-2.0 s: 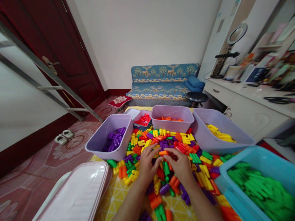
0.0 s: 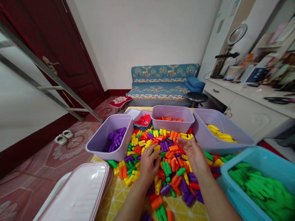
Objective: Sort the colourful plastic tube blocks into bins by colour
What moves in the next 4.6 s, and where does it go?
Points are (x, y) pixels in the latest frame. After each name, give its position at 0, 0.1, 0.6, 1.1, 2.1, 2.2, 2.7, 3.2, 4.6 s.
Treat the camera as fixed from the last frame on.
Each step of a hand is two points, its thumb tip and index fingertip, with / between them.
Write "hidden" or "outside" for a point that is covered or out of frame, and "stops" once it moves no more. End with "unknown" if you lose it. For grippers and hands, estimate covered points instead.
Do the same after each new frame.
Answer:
orange tube block: (175, 136) (174, 138) (174, 113) (174, 117) hidden hidden hidden hidden hidden
red tube block: hidden hidden hidden hidden (150, 140) (146, 134) hidden hidden hidden
left hand: (159, 156)/(162, 151) (159, 156)/(163, 151) (159, 156)/(162, 152) (159, 156)/(162, 151) (146, 139)/(144, 137) (143, 135)/(143, 134) (150, 132)/(149, 129) (159, 140)/(158, 132) (165, 156)/(166, 149)
right hand: (192, 137)/(180, 139) (190, 138)/(181, 140) (183, 134)/(184, 126) (180, 153)/(176, 144) (165, 158)/(164, 153) (165, 158)/(164, 152) (166, 158)/(164, 153) (167, 158)/(164, 153) (175, 152)/(176, 146)

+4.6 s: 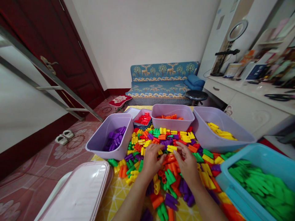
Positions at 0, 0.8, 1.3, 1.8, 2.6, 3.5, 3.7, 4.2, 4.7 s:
left hand: (165, 155)/(166, 147) (164, 156)/(164, 145) (165, 158)/(164, 143) (169, 156)/(162, 141) (164, 151)/(165, 143) (157, 143)/(156, 134) (158, 147)/(157, 138) (153, 161)/(159, 146) (158, 149)/(152, 139)
right hand: (175, 151)/(176, 144) (175, 148)/(175, 137) (176, 149)/(172, 139) (170, 150)/(170, 142) (169, 152)/(168, 146) (168, 157)/(167, 150) (169, 156)/(168, 150) (166, 160)/(163, 145) (173, 151)/(174, 154)

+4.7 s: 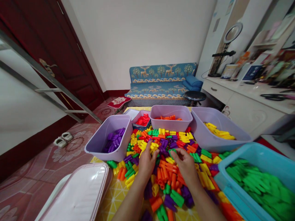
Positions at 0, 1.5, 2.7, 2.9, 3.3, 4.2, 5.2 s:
left hand: (157, 150)/(151, 140) (156, 159)/(163, 147) (127, 132)/(136, 127) (158, 148)/(155, 137) (161, 155)/(166, 142) (163, 153)/(166, 146) (159, 156)/(161, 146)
right hand: (171, 152)/(172, 154) (166, 152)/(164, 144) (170, 155)/(168, 149) (172, 152)/(169, 145) (168, 154)/(163, 142) (169, 151)/(169, 148) (168, 154)/(166, 144)

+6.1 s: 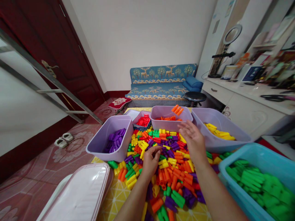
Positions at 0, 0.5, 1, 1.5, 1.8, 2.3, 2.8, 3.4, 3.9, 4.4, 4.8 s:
orange tube block: (177, 110) (173, 117) hidden hidden hidden hidden hidden hidden hidden hidden hidden
yellow tube block: hidden hidden hidden (162, 140) (162, 146) (189, 127) (179, 120) stops
left hand: (160, 151)/(162, 148) (159, 151)/(162, 149) (157, 150)/(160, 147) (155, 149)/(158, 146) (162, 152)/(159, 141) (162, 153)/(163, 149) (161, 153)/(163, 150) (160, 153)/(160, 145) (158, 149)/(161, 146) (161, 151)/(162, 151) (165, 153)/(169, 148)
right hand: (181, 129)/(185, 120) (167, 140)/(162, 130) (165, 145)/(162, 143) (163, 141)/(160, 136) (166, 146)/(162, 144) (195, 133)/(194, 128) (174, 154)/(172, 150) (169, 159)/(165, 147) (163, 156)/(160, 146) (170, 142)/(168, 136) (179, 116)/(178, 116)

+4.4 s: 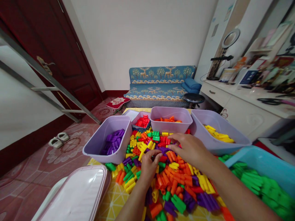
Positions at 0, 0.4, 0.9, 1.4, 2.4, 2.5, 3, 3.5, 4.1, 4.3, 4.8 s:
green tube block: hidden hidden hidden hidden hidden hidden hidden (166, 158) (189, 150) (197, 149) hidden
yellow tube block: hidden hidden hidden hidden hidden hidden (151, 145) (160, 148) (167, 150) (167, 149) (166, 152)
left hand: (161, 154)/(162, 153) (166, 155)/(170, 150) (171, 125)/(173, 121) (172, 122)/(171, 126) (174, 132)/(175, 127) (170, 142)/(171, 136) (152, 154)/(155, 145) (158, 155)/(164, 150) (169, 163)/(171, 154) stops
right hand: (171, 144)/(168, 138) (179, 117)/(178, 117) (182, 120)/(178, 119) (173, 123)/(173, 121) (190, 129)/(189, 126) (179, 140)/(178, 139) (165, 159)/(161, 156) (168, 160)/(167, 158) (188, 154)/(187, 150) (195, 153)/(194, 150) (193, 155)/(189, 149)

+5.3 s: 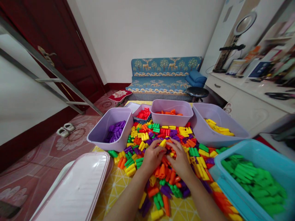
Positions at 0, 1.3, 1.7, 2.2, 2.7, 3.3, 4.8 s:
left hand: (164, 151)/(167, 151) (165, 151)/(165, 145) (163, 151)/(164, 147) (163, 150)/(165, 146) (160, 148)/(164, 146) (155, 146)/(158, 138) (160, 147)/(164, 142)
right hand: (169, 154)/(166, 143) (169, 148)/(170, 143) (171, 139)/(170, 137) (174, 166)/(173, 158) (176, 200)/(168, 194) (165, 145)/(164, 136) (188, 129)/(188, 126)

